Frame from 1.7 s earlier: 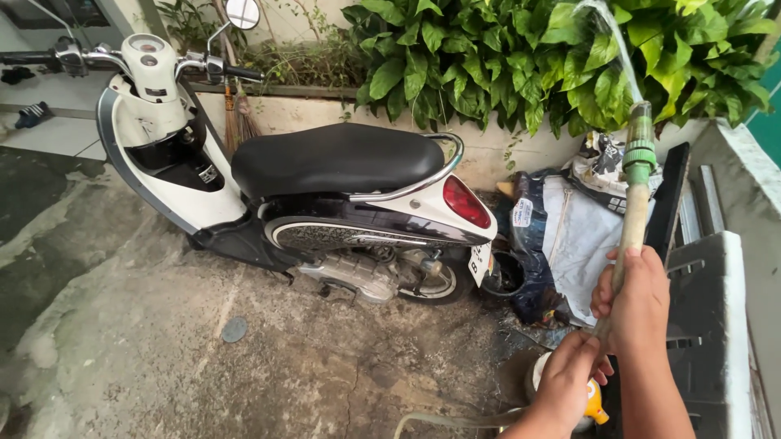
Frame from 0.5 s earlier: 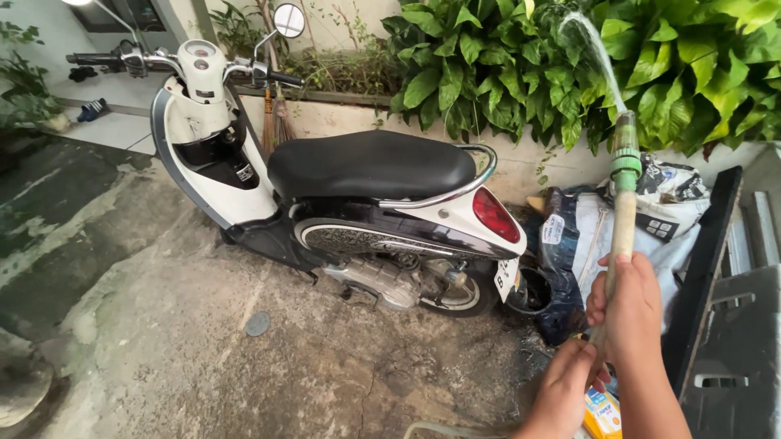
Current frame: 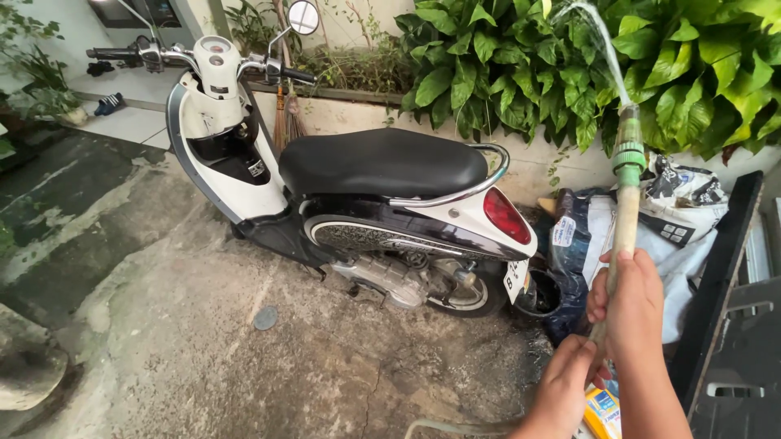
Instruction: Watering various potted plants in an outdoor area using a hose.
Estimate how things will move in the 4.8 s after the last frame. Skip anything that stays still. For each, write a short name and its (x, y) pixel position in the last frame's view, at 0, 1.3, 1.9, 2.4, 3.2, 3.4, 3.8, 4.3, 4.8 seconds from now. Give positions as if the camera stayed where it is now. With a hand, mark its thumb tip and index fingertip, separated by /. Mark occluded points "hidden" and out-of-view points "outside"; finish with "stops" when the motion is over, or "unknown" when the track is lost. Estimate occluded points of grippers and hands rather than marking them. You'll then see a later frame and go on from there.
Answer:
beige garden hose with green nozzle: (628, 207) (588, 202) (573, 206) (562, 208) (564, 206) (562, 205) (548, 205) (553, 206) (570, 201)
left hand: (588, 345)/(598, 352) (570, 332)/(582, 339) (563, 334)/(575, 340) (554, 333)/(567, 339) (556, 332)/(570, 341) (552, 332)/(568, 338) (543, 332)/(556, 337) (548, 334)/(558, 342) (555, 331)/(568, 339)
right hand: (625, 253)/(604, 261) (592, 242)/(576, 252) (580, 245)/(563, 254) (569, 245)/(552, 255) (571, 245)/(557, 254) (570, 244)/(554, 252) (556, 243)/(540, 252) (561, 245)/(546, 255) (576, 242)/(560, 252)

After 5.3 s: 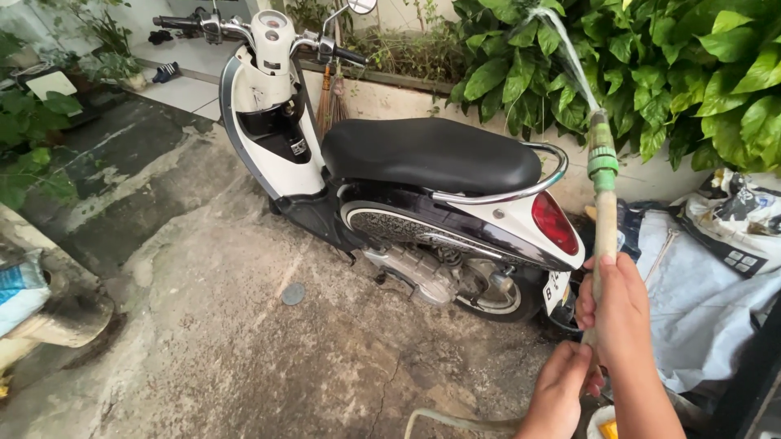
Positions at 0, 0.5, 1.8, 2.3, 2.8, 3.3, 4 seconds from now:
beige garden hose with green nozzle: (605, 211) (603, 207) (652, 211) (644, 211) (566, 211) (520, 203) (449, 201)
left hand: (583, 350)/(593, 362) (587, 348)/(597, 363) (615, 355)/(627, 370) (610, 356)/(620, 370) (556, 350)/(567, 362) (515, 334)/(524, 345) (426, 319)/(441, 320)
right hand: (609, 258)/(589, 267) (605, 255)/(586, 265) (650, 260)/(627, 269) (642, 262)/(621, 269) (570, 259)/(552, 270) (514, 244)/(499, 256) (431, 241)/(421, 250)

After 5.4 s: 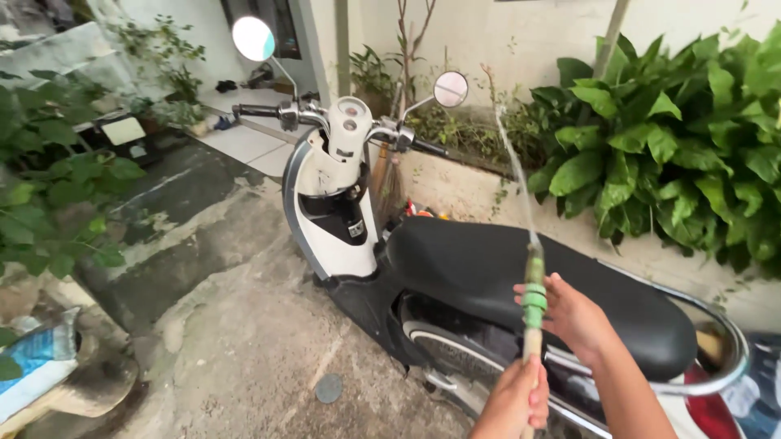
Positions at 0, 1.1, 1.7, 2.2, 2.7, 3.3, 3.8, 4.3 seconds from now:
beige garden hose with green nozzle: (532, 335) (543, 318) (544, 318) (542, 320) (538, 327) (534, 336) stops
left hand: (530, 356)/(537, 377) (551, 344)/(550, 360) (551, 342)/(550, 361) (545, 343)/(548, 361) (545, 351)/(546, 369) (543, 363)/(546, 380) (540, 363)/(543, 379) (540, 358)/(545, 374)
right hand: (556, 275)/(529, 281) (542, 255)/(532, 259) (543, 255)/(533, 262) (546, 255)/(524, 258) (535, 262)/(527, 272) (531, 272)/(518, 280) (526, 271)/(511, 280) (534, 269)/(513, 282)

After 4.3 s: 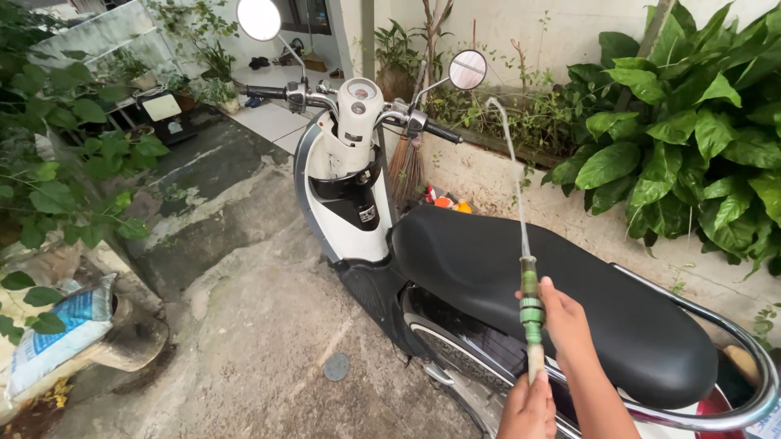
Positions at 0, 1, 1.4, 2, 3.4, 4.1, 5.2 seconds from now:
beige garden hose with green nozzle: (535, 349) (562, 315) (588, 313) (596, 297) (594, 258) (592, 259) (618, 274)
left hand: (543, 374)/(546, 392) (567, 331)/(574, 350) (561, 335)/(567, 349) (548, 389)/(545, 388) (542, 390)/(537, 385) (549, 388)/(544, 384) (575, 395)/(569, 389)
right hand: (545, 280)/(523, 291) (555, 402)/(557, 390) (584, 382)/(567, 392) (598, 362)/(579, 375) (609, 324)/(590, 342) (609, 326)/(593, 344) (629, 336)/(611, 352)

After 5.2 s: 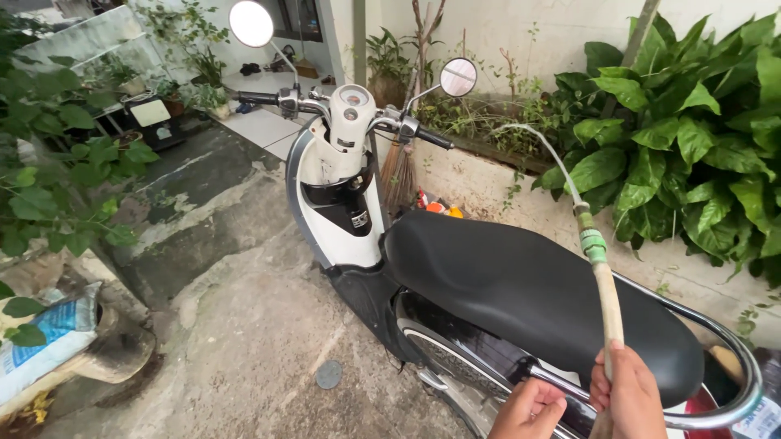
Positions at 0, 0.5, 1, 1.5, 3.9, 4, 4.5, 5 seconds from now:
beige garden hose with green nozzle: (605, 280) (630, 287) (575, 252) (586, 243) (402, 212) (404, 213) (391, 221) (394, 217)
left hand: (563, 403)/(557, 396) (568, 405)/(561, 400) (532, 378)/(527, 374) (519, 378)/(514, 375) (347, 382)/(345, 375) (347, 378)/(345, 372) (339, 345)/(340, 341) (348, 311)/(352, 280)
right hand: (616, 343)/(599, 359) (637, 349)/(617, 365) (595, 317)/(579, 335) (598, 308)/(580, 324) (401, 259)/(395, 276) (402, 258)/(397, 277) (391, 271)/(385, 287) (394, 269)/(386, 284)

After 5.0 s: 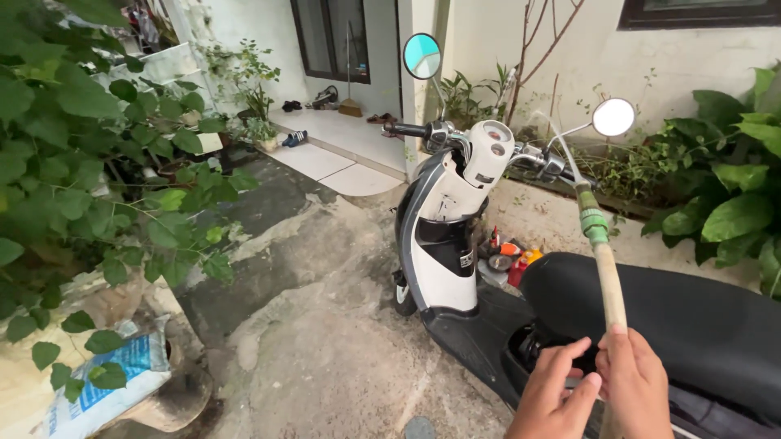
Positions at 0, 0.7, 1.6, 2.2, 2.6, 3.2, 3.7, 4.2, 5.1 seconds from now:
beige garden hose with green nozzle: (608, 268) (613, 228) (565, 233) (566, 235) (560, 233) (574, 224) (574, 222) (582, 216) (580, 209)
left hand: (593, 382)/(582, 342) (601, 364)/(591, 340) (528, 359)/(529, 349) (530, 364)/(532, 352) (534, 369)/(537, 358) (552, 380)/(552, 369) (555, 371)/(557, 361) (573, 346)/(576, 333) (556, 327)/(559, 316)
right hand: (617, 330)/(600, 347) (633, 290)/(615, 308) (573, 293)/(557, 309) (574, 293)/(557, 310) (569, 290)/(554, 309) (588, 280)/(576, 299) (590, 279)/(577, 298) (603, 278)/(591, 297) (596, 264)/(583, 286)

